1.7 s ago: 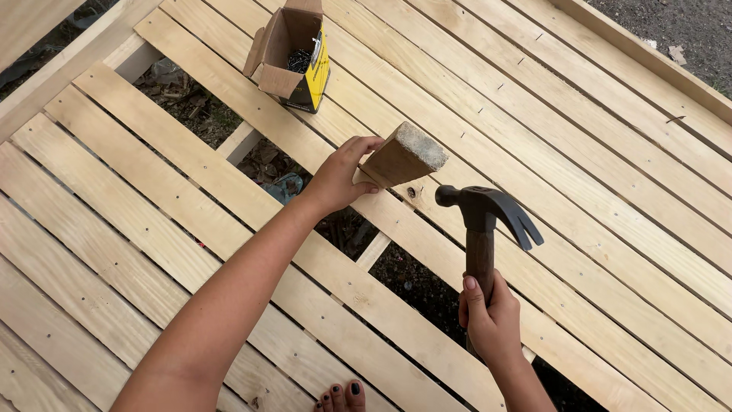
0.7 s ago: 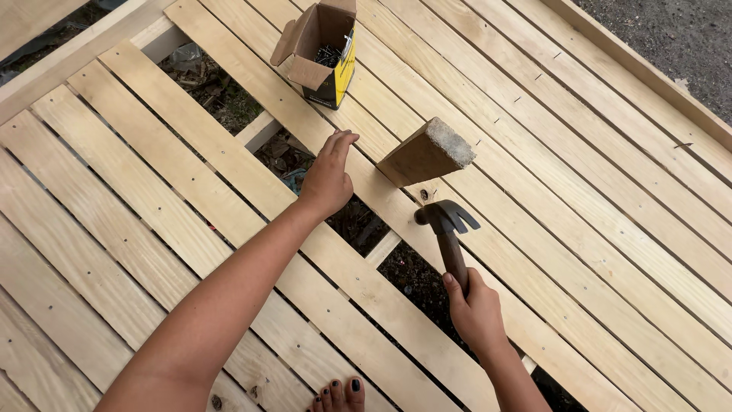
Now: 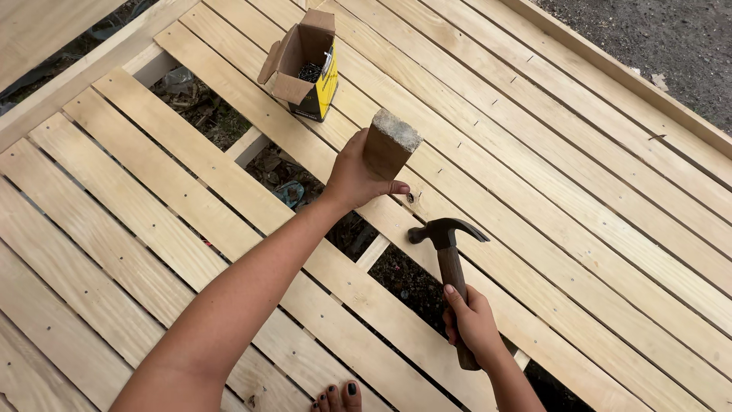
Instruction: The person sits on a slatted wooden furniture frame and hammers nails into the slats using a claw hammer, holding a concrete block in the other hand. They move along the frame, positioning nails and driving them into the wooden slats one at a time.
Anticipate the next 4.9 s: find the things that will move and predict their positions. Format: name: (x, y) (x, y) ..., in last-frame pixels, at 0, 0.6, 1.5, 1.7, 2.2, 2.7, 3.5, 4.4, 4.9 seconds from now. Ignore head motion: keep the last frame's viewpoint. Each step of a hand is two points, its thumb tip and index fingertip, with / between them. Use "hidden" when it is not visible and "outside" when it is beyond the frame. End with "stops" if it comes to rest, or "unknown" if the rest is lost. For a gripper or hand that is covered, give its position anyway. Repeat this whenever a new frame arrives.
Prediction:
claw hammer with wooden handle: (450, 265) (468, 256) (516, 137) (543, 117) (513, 180) (494, 186) (451, 222) (484, 244) (484, 244)
wooden block with gray end: (389, 144) (390, 120) (426, 135) (422, 135) (401, 130) (402, 122) (401, 114) (405, 109) (422, 95)
left hand: (407, 190)/(383, 133) (421, 150)/(402, 119) (436, 162)/(420, 134) (433, 157)/(416, 129) (425, 156)/(407, 124) (423, 152)/(406, 117) (423, 145)/(406, 109) (439, 139)/(425, 109) (446, 124)/(431, 96)
right hand: (446, 286)/(445, 303) (461, 279)/(455, 293) (519, 176)/(535, 193) (539, 165)/(541, 190) (506, 220)/(513, 235) (489, 217)/(496, 234) (449, 246)/(463, 256) (476, 263)/(473, 276) (476, 261)/(471, 274)

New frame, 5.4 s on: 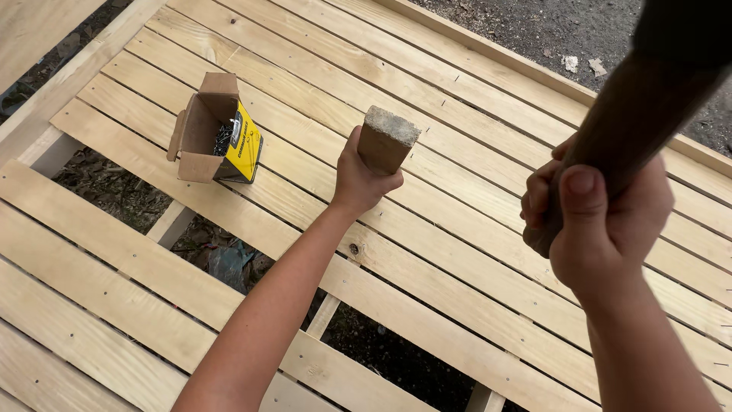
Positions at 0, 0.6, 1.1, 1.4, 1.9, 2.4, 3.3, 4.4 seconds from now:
claw hammer with wooden handle: (635, 103) (485, 153) (446, 259) (436, 272) (444, 266) (448, 259) (427, 227) (453, 221)
wooden block with gray end: (387, 142) (383, 148) (372, 154) (365, 159) (372, 158) (381, 151) stops
left hand: (399, 171)/(381, 143) (399, 177)/(380, 149) (395, 182)/(371, 145) (391, 188)/(367, 156) (384, 199)/(368, 151) (390, 188)/(369, 126) (336, 257)/(319, 213) (335, 241)/(317, 201)
right hand: (553, 175)/(546, 167) (489, 205)/(500, 222) (438, 281)/(438, 297) (424, 292)/(425, 302) (428, 287)/(432, 298) (432, 279)/(436, 291) (411, 257)/(424, 263) (423, 247)/(434, 242)

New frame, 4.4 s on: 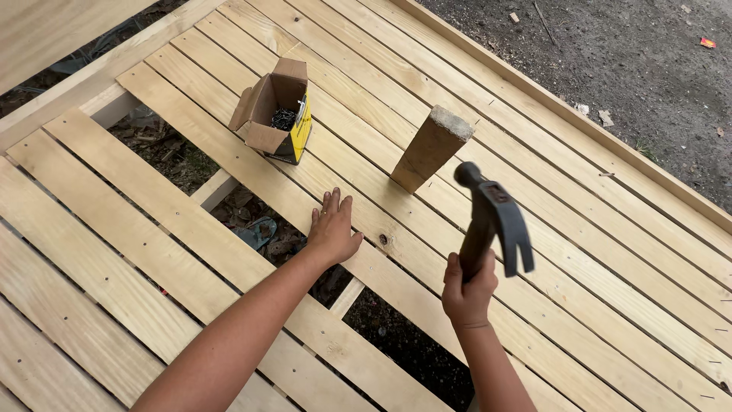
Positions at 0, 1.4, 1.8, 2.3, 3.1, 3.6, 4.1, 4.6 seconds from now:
claw hammer with wooden handle: (484, 227) (490, 244) (491, 254) (492, 262) (510, 152) (507, 128) (515, 154) (449, 226)
wooden block with gray end: (431, 150) (405, 117) (452, 117) (426, 131) (432, 132) (439, 132) (433, 129) (428, 117)
left hand: (358, 236)/(346, 195) (430, 145)/(392, 106) (463, 141)/(442, 114) (447, 152)/(424, 132) (451, 151)/(428, 133) (453, 151)/(439, 124) (449, 154)/(428, 131) (442, 142)/(424, 120)
right hand: (453, 247)/(462, 244) (473, 255)/(472, 269) (468, 262)/(468, 273) (470, 268)/(472, 281) (504, 183)/(517, 187) (517, 177)/(530, 166) (509, 195)/(528, 197) (450, 246)/(460, 251)

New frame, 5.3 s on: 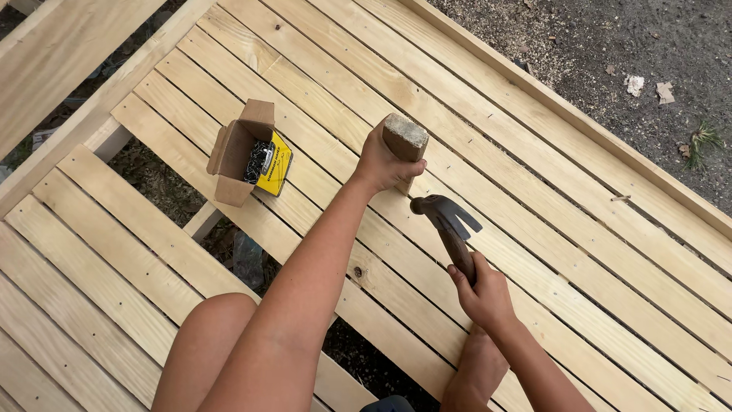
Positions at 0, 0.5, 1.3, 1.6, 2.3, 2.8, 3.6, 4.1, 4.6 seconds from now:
claw hammer with wooden handle: (452, 238) (455, 248) (456, 234) (440, 236) (514, 229) (599, 148) (522, 164) (477, 233) (480, 237)
wooden block with gray end: (404, 142) (405, 139) (403, 137) (397, 139) (414, 118) (423, 129) (444, 134) (427, 122) (428, 123)
left hand: (426, 164)/(412, 130) (426, 161)/(413, 129) (423, 158)/(410, 125) (418, 160)/(402, 130) (441, 142)/(423, 115) (449, 144)/(431, 118) (461, 154)/(444, 119) (449, 144)/(434, 113) (449, 146)/(435, 113)
right hand: (452, 265)/(462, 270) (456, 275)/(469, 282) (452, 260)/(464, 270) (441, 261)/(457, 267) (500, 248)/(499, 258) (563, 206)/(560, 205) (508, 204)/(516, 214) (469, 253)/(475, 268) (469, 256)/(475, 271)

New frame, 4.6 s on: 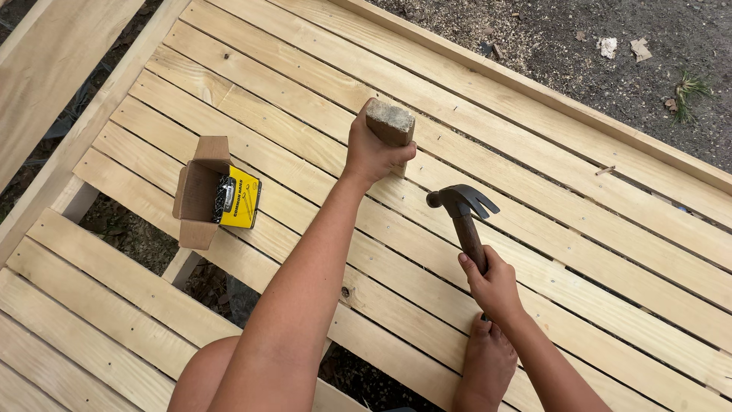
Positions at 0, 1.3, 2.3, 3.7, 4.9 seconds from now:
claw hammer with wooden handle: (467, 232) (433, 218) (514, 213) (509, 168) (441, 203)
wooden block with gray end: (390, 126) (386, 111) (355, 123) (392, 156) (391, 159)
left hand: (415, 146)/(396, 114) (410, 132)/(391, 98) (386, 136)/(356, 117) (415, 168)/(392, 144) (413, 170)/(387, 149)
right hand: (458, 253)/(468, 268) (433, 241)/(450, 246) (503, 236)/(504, 247) (483, 208)/(489, 194) (442, 212)/(455, 210)

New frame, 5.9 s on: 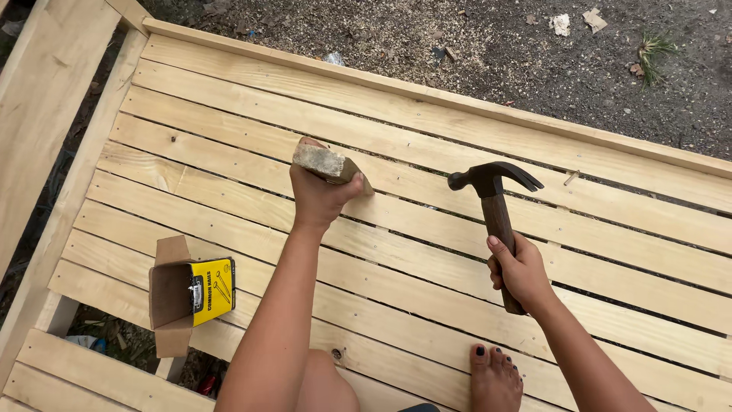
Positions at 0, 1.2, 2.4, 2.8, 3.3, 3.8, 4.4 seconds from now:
claw hammer with wooden handle: (495, 217) (443, 176) (479, 133) (436, 182) (479, 206) (519, 160) (475, 149)
wooden block with gray end: (327, 165) (367, 166) (357, 167) (353, 166) (333, 159) (359, 133) (371, 141)
left hand: (364, 173)/(331, 155) (397, 171)/(365, 159) (386, 174)/(356, 160) (382, 175)/(356, 162) (373, 158)/(334, 143) (391, 144)/(359, 129) (400, 147)/(370, 134)
right hand: (489, 237)/(490, 250) (449, 215)/(469, 213) (463, 183)/(469, 182) (439, 211)/(455, 217) (475, 223)/(477, 238) (516, 192)/(514, 205) (472, 186)/(486, 179)

